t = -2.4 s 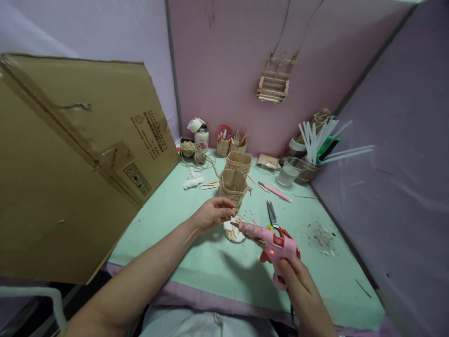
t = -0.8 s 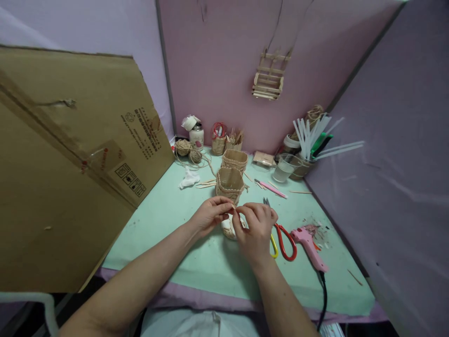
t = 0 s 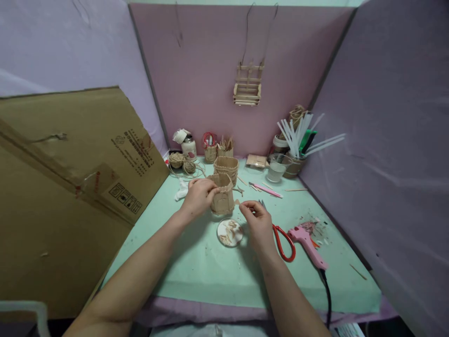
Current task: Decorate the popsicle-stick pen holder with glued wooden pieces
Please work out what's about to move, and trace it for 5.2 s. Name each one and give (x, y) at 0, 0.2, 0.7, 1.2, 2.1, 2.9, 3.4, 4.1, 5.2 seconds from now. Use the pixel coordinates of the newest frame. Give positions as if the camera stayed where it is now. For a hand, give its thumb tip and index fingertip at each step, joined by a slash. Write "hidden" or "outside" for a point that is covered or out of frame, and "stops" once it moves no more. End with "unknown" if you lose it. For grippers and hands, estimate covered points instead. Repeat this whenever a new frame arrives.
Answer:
popsicle-stick pen holder: (222, 195) (219, 193) (210, 201) (208, 203) (209, 203) (211, 206) stops
small wooden decoration piece: (237, 202) (226, 196) (214, 194) (211, 196) hidden hidden hidden hidden hidden
left hand: (219, 189)/(220, 194) (211, 185)/(212, 190) (202, 182)/(204, 190) (204, 188)/(205, 191) (206, 194)/(206, 191) (206, 198)/(207, 194) stops
right hand: (241, 204)/(241, 207) (231, 198)/(231, 200) (216, 195)/(214, 196) (214, 197)/(211, 198) (220, 198)/(218, 197) (217, 202)/(220, 196) (215, 204)/(220, 198) stops

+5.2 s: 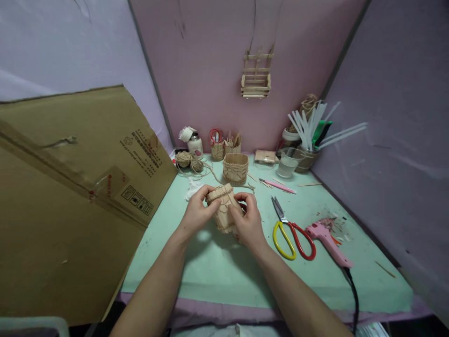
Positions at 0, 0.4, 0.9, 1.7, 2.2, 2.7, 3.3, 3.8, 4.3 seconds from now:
popsicle-stick pen holder: (224, 207) (225, 207) (228, 204) (230, 191) (230, 188) (228, 189) (221, 186) stops
left hand: (218, 200)/(218, 196) (219, 195)/(218, 195) (221, 194)/(215, 181) (231, 203)/(206, 177) (211, 184)/(208, 177) (226, 201)/(219, 183) (220, 196)/(215, 184) stops
right hand: (232, 204)/(235, 199) (231, 206)/(235, 197) (224, 218)/(243, 186) (227, 204)/(248, 182) (234, 196)/(245, 176) (241, 196)/(247, 175) (267, 195)/(261, 193) (261, 212)/(258, 215) (255, 207)/(248, 206)

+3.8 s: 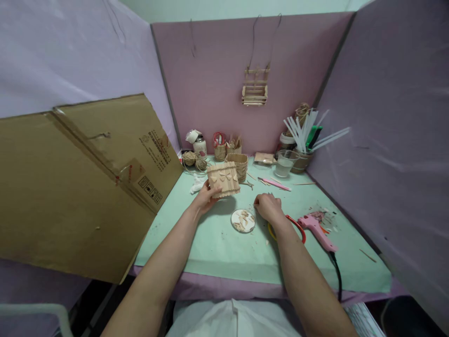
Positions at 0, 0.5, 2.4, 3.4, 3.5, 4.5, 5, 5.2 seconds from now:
left hand: (223, 187)/(219, 177) (222, 186)/(216, 177) (229, 189)/(212, 178) (235, 193)/(221, 178) (236, 194)/(221, 178) (234, 191)/(222, 178) (231, 194)/(224, 179) (230, 192)/(225, 180)
right hand: (258, 205)/(255, 207) (252, 198)/(246, 197) (241, 195)/(244, 184) stops

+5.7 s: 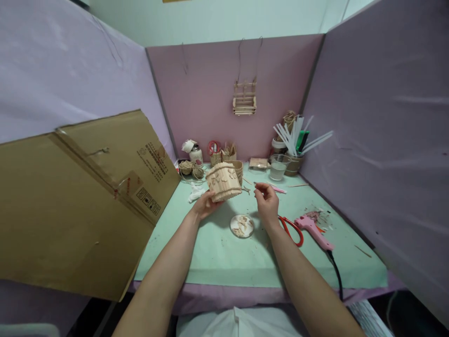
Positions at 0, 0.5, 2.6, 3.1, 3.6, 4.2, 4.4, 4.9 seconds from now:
popsicle-stick pen holder: (224, 182) (223, 182) hidden (228, 194) stops
smaller ball of jute twine: (198, 173) (198, 173) (198, 173) (198, 173) (198, 173) (198, 173) (196, 165) (197, 183)
right hand: (256, 189)/(256, 185) (253, 190)/(253, 188) (245, 184)/(246, 185) (249, 189)/(249, 184) (253, 187)/(252, 186) (256, 194)/(253, 193) (255, 195)/(252, 194) (268, 189)/(266, 188)

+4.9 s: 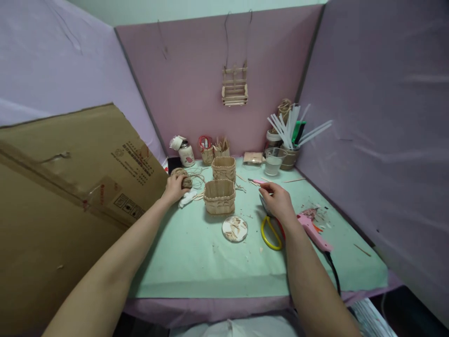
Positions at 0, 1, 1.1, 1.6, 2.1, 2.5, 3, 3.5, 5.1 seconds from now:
left hand: (189, 187)/(186, 176) (220, 203)/(218, 191) (227, 215)/(227, 201) (238, 231)/(245, 219) (238, 233)/(244, 218) (234, 227)/(240, 218) (229, 223)/(237, 215) (227, 223)/(234, 216) (227, 224)/(233, 217)
right hand: (262, 188)/(259, 188) (252, 185)/(254, 180) (252, 185)/(255, 180) (273, 175)/(271, 175) (274, 176)/(279, 180) (279, 172)/(279, 175) (270, 178)/(269, 181) (271, 177)/(271, 180) unknown

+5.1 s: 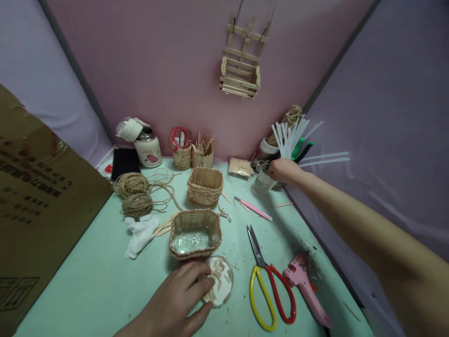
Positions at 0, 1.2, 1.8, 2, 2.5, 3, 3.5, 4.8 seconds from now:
left hand: (205, 299)/(217, 287) (202, 302)/(215, 306) (270, 162)/(269, 162) (275, 161)/(274, 165) (273, 166)/(275, 166) (269, 174)/(272, 175) (274, 174)/(276, 174) (271, 154)/(270, 153)

